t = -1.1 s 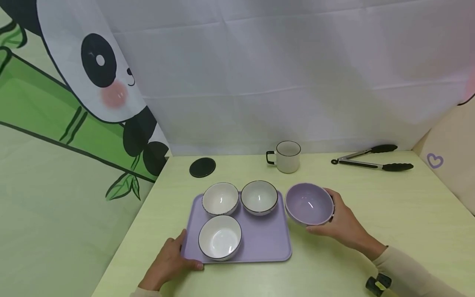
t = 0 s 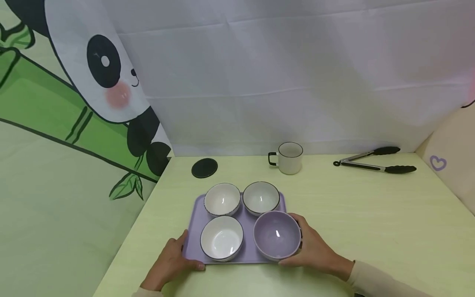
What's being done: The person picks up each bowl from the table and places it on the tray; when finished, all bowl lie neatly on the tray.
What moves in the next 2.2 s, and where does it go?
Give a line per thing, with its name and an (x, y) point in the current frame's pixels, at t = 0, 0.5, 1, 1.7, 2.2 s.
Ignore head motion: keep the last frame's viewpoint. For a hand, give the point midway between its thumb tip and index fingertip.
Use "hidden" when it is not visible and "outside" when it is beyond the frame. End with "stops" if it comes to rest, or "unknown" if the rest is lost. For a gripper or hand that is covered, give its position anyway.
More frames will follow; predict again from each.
purple bowl: (278, 235) (269, 236) stops
right hand: (275, 236) (268, 237) (265, 237) (264, 237) (275, 239)

